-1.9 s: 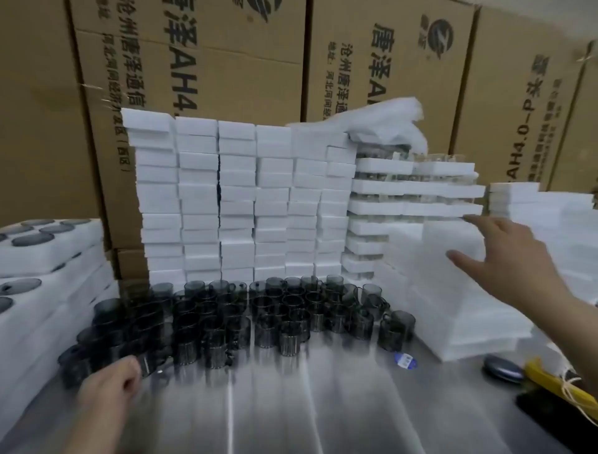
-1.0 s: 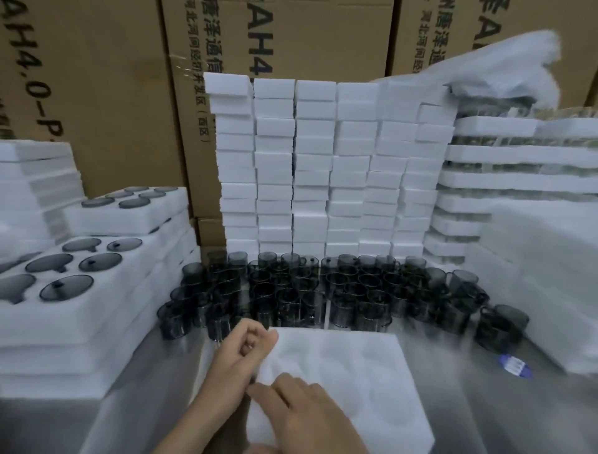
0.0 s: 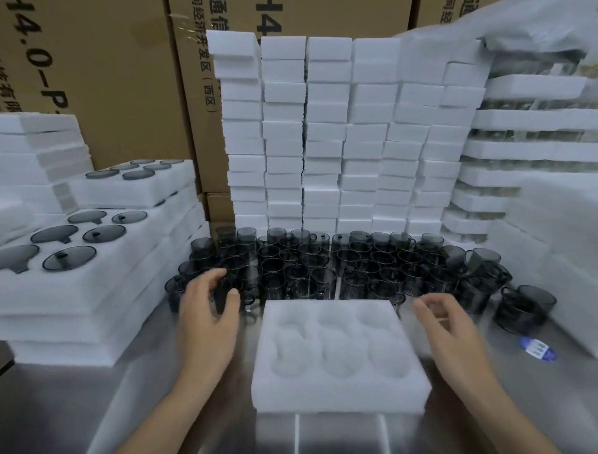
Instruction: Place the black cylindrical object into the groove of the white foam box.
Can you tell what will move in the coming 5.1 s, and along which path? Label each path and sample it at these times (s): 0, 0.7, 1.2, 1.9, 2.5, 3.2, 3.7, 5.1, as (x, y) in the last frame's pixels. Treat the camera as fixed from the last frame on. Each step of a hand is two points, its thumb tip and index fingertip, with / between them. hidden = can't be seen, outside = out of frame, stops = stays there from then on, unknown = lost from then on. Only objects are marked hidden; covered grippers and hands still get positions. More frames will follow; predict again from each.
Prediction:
smoky black glass cup: (225, 293) (253, 280) (316, 312) (335, 319) (338, 306) (326, 309) (336, 315) (391, 299)
left hand: (234, 292)/(229, 272) (265, 297)/(253, 281) (330, 337)/(302, 283) (335, 348)/(316, 294) (329, 339)/(314, 275) (330, 334)/(316, 280) (335, 342)/(318, 291) (326, 355)/(331, 323)
right hand: (415, 301)/(416, 302) (426, 307)/(421, 298) (349, 328)/(346, 316) (364, 323)/(373, 367) (339, 339)/(354, 313) (339, 338)/(350, 279) (336, 350)/(346, 284) (391, 305)/(406, 308)

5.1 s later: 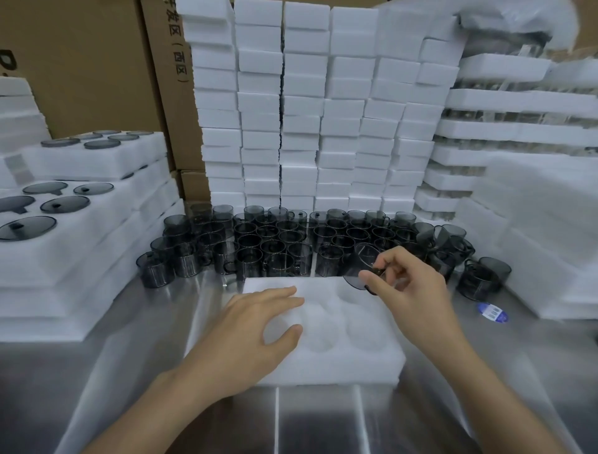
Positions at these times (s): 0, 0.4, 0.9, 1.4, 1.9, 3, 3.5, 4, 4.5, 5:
smoky black glass cup: (363, 267) (357, 285) (347, 294) stops
smoky black glass cup: (154, 270) (154, 270) (154, 270) (154, 270) (156, 268) (286, 249) (295, 235) (290, 254) (288, 255) (324, 276)
left hand: (299, 321)/(306, 292) (301, 324)/(307, 293) (301, 325)/(306, 292) (197, 272)/(205, 253) (189, 292)/(169, 252) (301, 259)/(284, 218) (313, 248)/(295, 226) (282, 228)/(315, 258) (309, 247)/(314, 239) (337, 264)/(335, 249)
right hand: (362, 274)/(376, 276) (359, 295)/(372, 293) (333, 297)/(340, 249) (334, 298)/(350, 241) (325, 321)/(333, 274) (308, 274)/(310, 236) (323, 281)/(335, 226) (310, 287)/(330, 227) (304, 289)/(324, 232) (315, 279)/(347, 229)

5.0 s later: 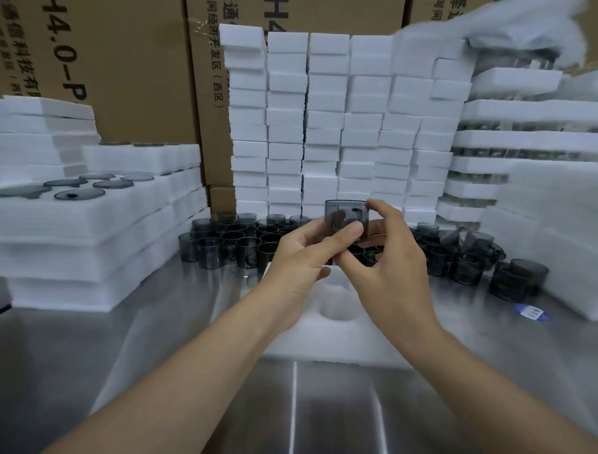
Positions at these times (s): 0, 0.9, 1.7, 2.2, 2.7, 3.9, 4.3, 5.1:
smoky black glass cup: (347, 220) (343, 230) (343, 230) (340, 256) (335, 259) (334, 277) stops
smoky black glass cup: (268, 255) (268, 255) (268, 255) (268, 255) (268, 255) (268, 255) (263, 256) (252, 260)
left hand: (359, 226)/(357, 220) (361, 248)/(341, 203) (327, 252)/(318, 195) (316, 261)/(335, 220) (310, 267)/(328, 229) (312, 270)/(323, 258) (256, 249)/(277, 245) (264, 266)/(246, 255)
right hand: (337, 242)/(368, 199) (364, 218)/(346, 219) (365, 228)/(368, 241) (347, 255)/(365, 266) (342, 269)/(361, 272) (351, 281)/(356, 290) (352, 278)/(357, 290) (346, 276)/(351, 284)

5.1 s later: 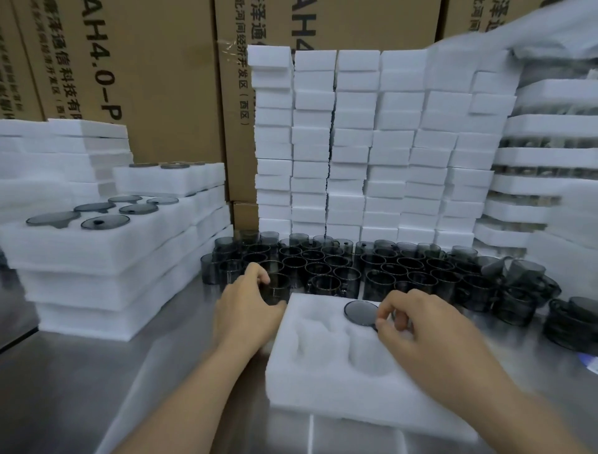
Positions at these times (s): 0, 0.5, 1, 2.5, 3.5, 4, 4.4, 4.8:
smoky black glass cup: (274, 288) (328, 225) (334, 228) (379, 258) (377, 294) (371, 329) (362, 347) (364, 344)
left hand: (287, 295)/(268, 283) (332, 244)/(314, 204) (319, 216)/(360, 246) (363, 244)/(380, 251) (368, 259)/(373, 266) (318, 287)/(327, 295) stops
right hand: (377, 317)/(383, 326) (375, 313)/(384, 322) (376, 315)/(381, 324) (395, 265)/(369, 270) (371, 287)/(362, 271) (366, 306)/(354, 312) (352, 355)/(345, 318) (355, 334)/(357, 314)

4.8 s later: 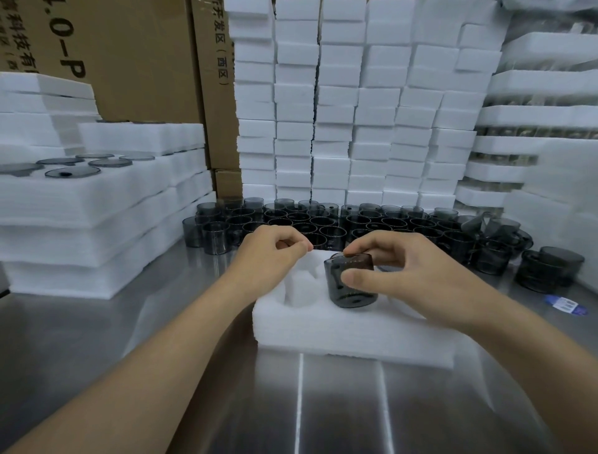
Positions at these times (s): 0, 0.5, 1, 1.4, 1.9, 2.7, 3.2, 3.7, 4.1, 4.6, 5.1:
smoky black glass cup: (350, 280) (356, 289) (353, 293) stops
smoky black glass cup: (260, 234) (260, 234) (260, 234) (260, 234) (260, 234) (258, 247) (256, 231) (376, 194) (368, 174) (351, 191) (385, 192)
left hand: (306, 242)/(314, 250) (303, 243)/(313, 250) (304, 243)/(313, 250) (273, 226)/(289, 225) (266, 258)/(262, 226) (274, 253)/(252, 229) (268, 239)/(268, 231) (347, 228)/(341, 157) (357, 217)/(334, 161) (325, 181)/(367, 214) (361, 188)/(362, 208)
right hand: (341, 276)/(343, 258) (349, 307)/(353, 273) (340, 306)/(349, 285) (344, 302)/(352, 284) (339, 297)/(345, 276) (334, 294)/(345, 278) (339, 300)/(356, 289) (357, 244)/(379, 172) (361, 237)/(382, 164) (355, 246)/(366, 174) (355, 226)/(400, 180)

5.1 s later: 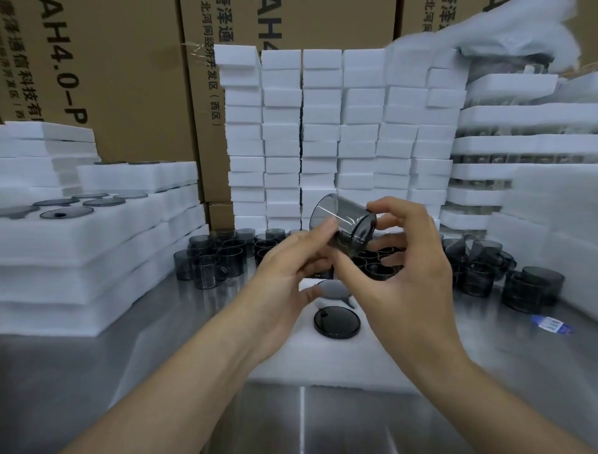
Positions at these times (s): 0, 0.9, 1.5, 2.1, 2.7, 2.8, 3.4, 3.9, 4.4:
smoky black glass cup: (342, 225) (333, 230) (282, 269) (288, 281) (276, 287) (280, 291) (279, 305) (288, 321) (288, 321)
left hand: (333, 219)/(340, 236) (319, 217)/(337, 233) (301, 246)/(271, 269) (303, 261)/(294, 272) (305, 254)/(241, 275) (309, 262)/(245, 274) (313, 316)/(252, 281) (342, 254)/(335, 249) (372, 319)/(352, 274)
right hand: (331, 254)/(368, 210) (357, 216)/(320, 243) (372, 226)/(350, 254) (356, 251)/(346, 262) (353, 258)/(344, 269) (353, 258)/(344, 269) (349, 262)/(341, 278) (348, 265)/(340, 278) (418, 232)/(404, 245)

